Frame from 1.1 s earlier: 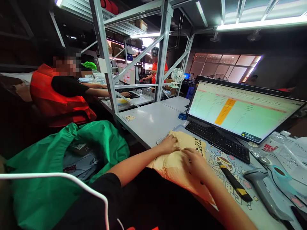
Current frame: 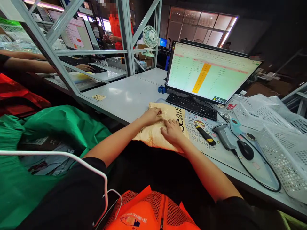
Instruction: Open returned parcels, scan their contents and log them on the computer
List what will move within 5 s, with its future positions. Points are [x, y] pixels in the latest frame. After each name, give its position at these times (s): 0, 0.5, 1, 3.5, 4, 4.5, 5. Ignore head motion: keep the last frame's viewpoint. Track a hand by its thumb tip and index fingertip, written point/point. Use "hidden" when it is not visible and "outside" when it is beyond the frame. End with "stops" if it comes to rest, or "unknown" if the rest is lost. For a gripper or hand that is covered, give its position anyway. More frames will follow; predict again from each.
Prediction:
yellow mailer bag with black lettering: [162, 128] [165, 128] [164, 130] hidden hidden outside outside
pale yellow garment in labelled plastic bag: hidden hidden hidden hidden [167, 117] [166, 125] [171, 123]
left hand: [162, 119]/[160, 115] [161, 121]/[157, 115] [158, 114]/[157, 114] unknown

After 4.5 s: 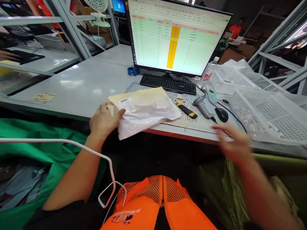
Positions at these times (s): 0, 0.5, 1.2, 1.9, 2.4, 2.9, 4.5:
pale yellow garment in labelled plastic bag: [144, 112] [148, 108] [152, 112] [171, 121] stops
grey handheld barcode scanner: [203, 107] [203, 107] [199, 107] [204, 94] [176, 93] [157, 84] [204, 92]
left hand: [127, 110]/[112, 104] [141, 102]/[138, 106] [148, 135]/[157, 125] [166, 144]/[174, 133] [170, 143]/[172, 130] [118, 105]/[115, 104] [153, 109]/[147, 106]
right hand: [189, 130]/[185, 130] [165, 121]/[158, 108] [194, 109]/[194, 104] [199, 100]/[201, 101] [175, 103]/[183, 102] [160, 95]/[164, 95] [188, 90]/[191, 89]

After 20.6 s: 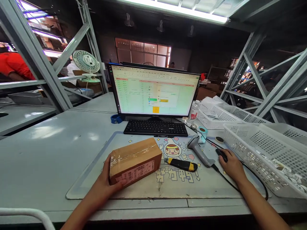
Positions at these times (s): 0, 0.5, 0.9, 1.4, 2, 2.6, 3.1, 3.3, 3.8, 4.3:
black and yellow utility knife: [181, 164] [181, 164] [181, 164] [179, 162] [177, 161] [184, 175] [193, 171] [195, 176] [183, 182] [190, 167]
black computer mouse: [222, 155] [221, 156] [221, 156] [227, 163] stops
small taped cardboard box: [135, 162] [138, 161] [138, 162] [140, 160] [138, 163] [139, 161] [154, 166] [154, 167] [139, 176] [140, 176]
left hand: [126, 174]/[111, 153] [126, 178]/[112, 152] [127, 180]/[113, 151] [126, 179]/[119, 147] [123, 183]/[126, 150] [129, 179]/[123, 153] [132, 186]/[126, 163] [141, 173]/[141, 143] [131, 193]/[130, 163] [131, 190]/[128, 158]
right hand: [220, 155]/[220, 150] [219, 157]/[219, 151] [219, 157]/[219, 151] [183, 163]/[180, 153] [169, 149]/[171, 158] [176, 160]/[175, 170] [184, 163]/[186, 163] [185, 166]/[185, 165] [175, 172]/[174, 171] [182, 172]/[181, 167]

